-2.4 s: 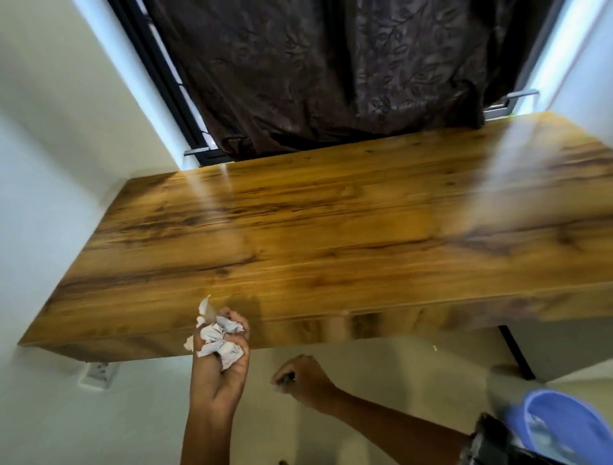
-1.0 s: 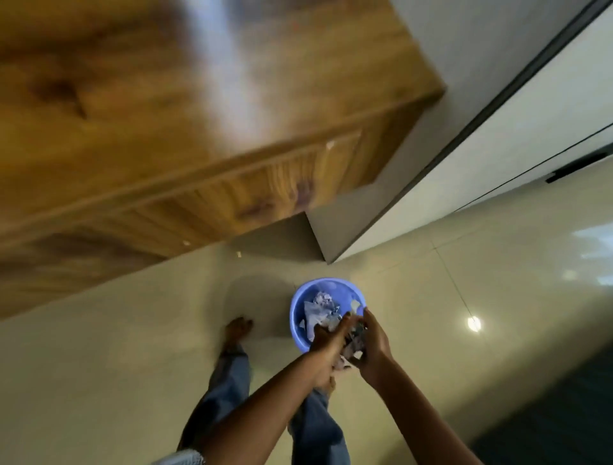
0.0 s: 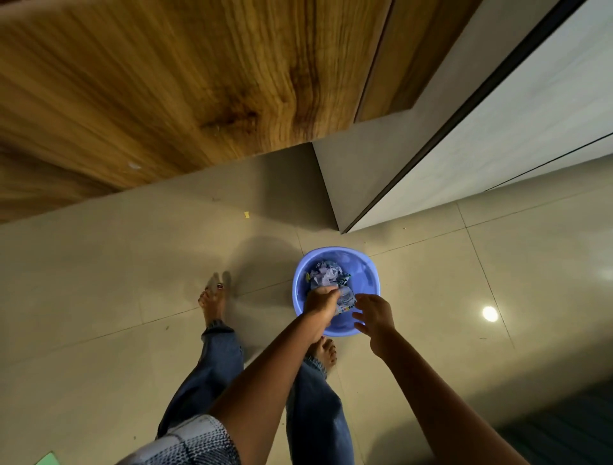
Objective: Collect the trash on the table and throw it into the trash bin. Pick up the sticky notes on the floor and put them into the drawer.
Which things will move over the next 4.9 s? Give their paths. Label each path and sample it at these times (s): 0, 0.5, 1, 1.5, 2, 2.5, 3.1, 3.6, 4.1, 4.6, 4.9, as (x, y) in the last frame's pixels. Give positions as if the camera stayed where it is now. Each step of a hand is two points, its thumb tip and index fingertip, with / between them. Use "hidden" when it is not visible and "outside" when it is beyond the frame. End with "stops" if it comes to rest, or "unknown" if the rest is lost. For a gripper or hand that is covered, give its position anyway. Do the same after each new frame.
left hand: (338, 290)/(341, 288) (278, 330)/(282, 338) outside outside outside outside outside outside outside outside outside
right hand: (361, 302)/(354, 304) (353, 325)/(339, 328) (210, 383)/(181, 403) outside outside outside outside outside outside outside outside

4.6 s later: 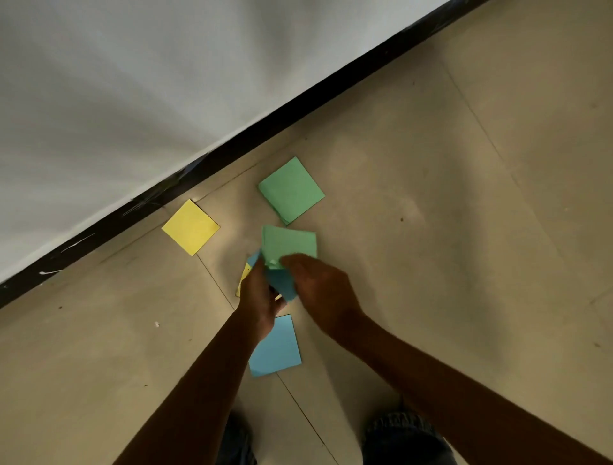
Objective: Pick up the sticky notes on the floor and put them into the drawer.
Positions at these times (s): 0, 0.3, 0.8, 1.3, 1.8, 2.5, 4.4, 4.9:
blue sticky note pad: (275, 278) (251, 258) (228, 254) (223, 258) (185, 286) (165, 285) (197, 298) hidden
green sticky note pad: (289, 247) (249, 252) (225, 252) (217, 255) (178, 282) (158, 283) (191, 297) hidden
green sticky note pad: (291, 190) (291, 190) (291, 194) (232, 265) (195, 288) (177, 292) (203, 311) hidden
yellow sticky note pad with patterned back: (268, 289) (268, 289) (268, 289) (268, 289) (260, 287) (177, 280) (202, 291) hidden
yellow sticky note pad: (191, 227) (191, 227) (191, 227) (191, 227) (191, 227) (191, 227) (222, 298) hidden
yellow sticky note pad: (244, 278) (244, 278) (244, 278) (244, 278) (244, 278) (242, 205) (217, 305) hidden
left hand: (270, 254)/(283, 257) (253, 258)/(250, 253) (224, 255)/(223, 245) (215, 251)/(226, 245) (183, 284)/(178, 282) (169, 283)/(163, 281) (209, 305)/(198, 292) unknown
right hand: (297, 281)/(288, 262) (275, 255)/(267, 254) (306, 198)/(320, 185) (241, 265)/(248, 258) (259, 285)/(275, 263) (228, 217)/(249, 182) (281, 342)/(289, 321) unknown

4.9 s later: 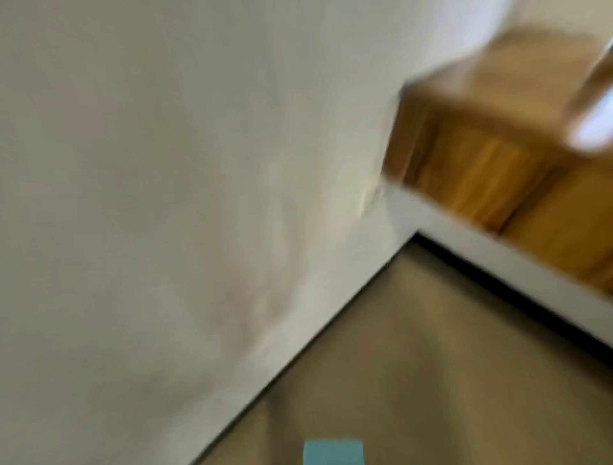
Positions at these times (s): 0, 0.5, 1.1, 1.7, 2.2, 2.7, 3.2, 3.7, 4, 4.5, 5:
blue sticky note pad: hidden hidden outside outside outside outside outside outside outside outside (559, 132)
wooden drawer: hidden outside outside outside (592, 267) (603, 289) (608, 319) stops

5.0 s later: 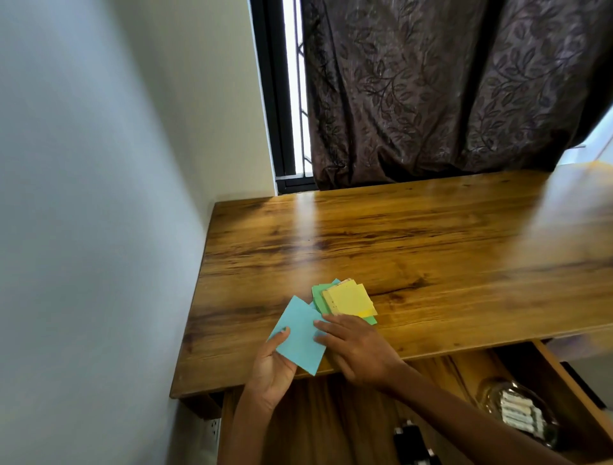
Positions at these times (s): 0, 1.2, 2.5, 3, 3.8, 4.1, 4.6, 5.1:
blue sticky note pad: hidden hidden hidden (335, 305) (324, 304) (314, 336) (319, 309) (316, 308)
green sticky note pad: (335, 303) (337, 305) (325, 299) (302, 338) (303, 344) (307, 344) (315, 303) (311, 303)
green sticky note pad: (346, 309) (344, 311) (333, 312) (314, 344) (315, 349) (315, 351) (315, 300) (310, 301)
left hand: (294, 334)/(299, 317) (298, 326)/(301, 312) (293, 316)/(304, 306) (299, 328)/(299, 306) (288, 320)/(299, 308) (308, 321)/(303, 305) (300, 290)/(285, 285) (315, 304)/(300, 292)
right hand: (330, 356)/(315, 339) (346, 298)/(358, 280) (337, 268)/(339, 265) (331, 292)/(338, 278) (323, 295)/(329, 281) (309, 332)/(322, 299) (319, 308)/(326, 289) (315, 283)/(322, 288)

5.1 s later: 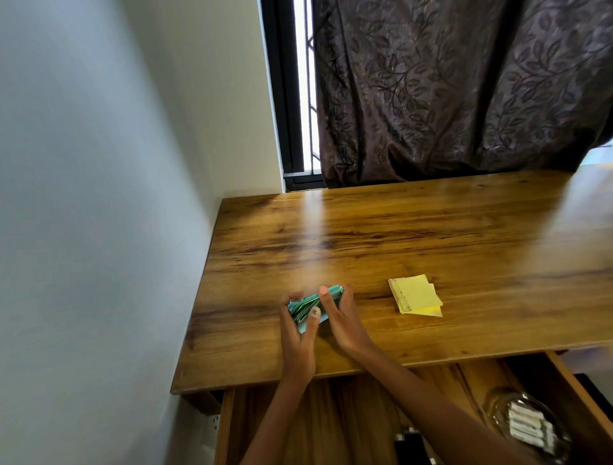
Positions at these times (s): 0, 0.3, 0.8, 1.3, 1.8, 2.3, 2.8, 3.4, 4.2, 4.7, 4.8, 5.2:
blue sticky note pad: (317, 310) (307, 313) (293, 392) outside stops
yellow sticky note pad: (415, 294) (415, 294) (415, 294) (415, 294) (415, 294) (415, 294) (410, 292) (366, 317) (332, 323) (323, 340) (315, 351) (280, 438)
left hand: (317, 306)/(303, 293) (299, 319)/(293, 306) (273, 389)/(265, 373) (240, 427)/(239, 397) (232, 423)/(233, 398) (249, 432)/(241, 402) (305, 389)/(304, 364) (342, 350)/(332, 327) (321, 330)/(322, 316) (309, 349)/(312, 335) (301, 360)/(300, 342) (233, 432)/(238, 412)
right hand: (317, 285)/(325, 289) (318, 300)/(316, 302) (311, 384)/(303, 362) (283, 445)/(266, 419) (283, 448)/(289, 406) (282, 432)/(277, 404) (402, 296)/(418, 281) (361, 316)/(379, 300) (340, 327)/(336, 304) (334, 340)/(338, 320) (327, 350)/(329, 328) (285, 423)/(275, 403)

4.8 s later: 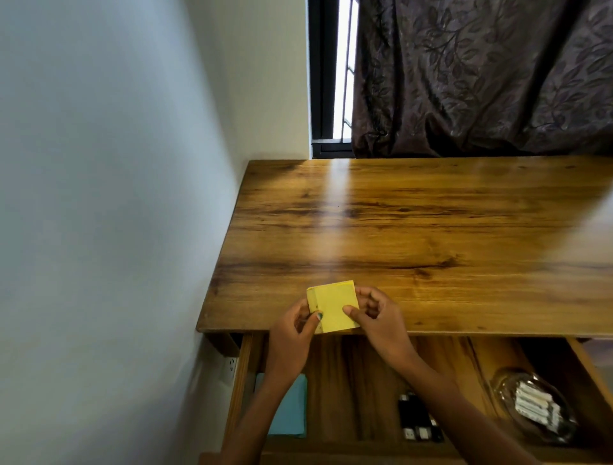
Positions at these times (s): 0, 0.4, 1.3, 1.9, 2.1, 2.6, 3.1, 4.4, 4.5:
yellow sticky note pad: (333, 307) (293, 379) (277, 411) (275, 412) (275, 412) (279, 409) (279, 409) hidden hidden
wooden drawer: (417, 454) (417, 454) (417, 454) (417, 454) (417, 454) (417, 454) (415, 464) (398, 352) (393, 346)
left hand: (318, 314)/(320, 297) (252, 367)/(256, 352) (243, 368)/(251, 357) (243, 368)/(253, 357) (242, 369)/(252, 357) (284, 379)/(284, 362) outside/(391, 386) (373, 352)/(356, 309) (367, 345)/(358, 306)
right hand: (345, 307)/(348, 287) (299, 367)/(290, 349) (290, 396)/(292, 368) (273, 391)/(275, 364) (277, 392)/(275, 367) (289, 406)/(287, 366) (391, 417)/(398, 394) (367, 350)/(382, 300) (383, 352)/(382, 302)

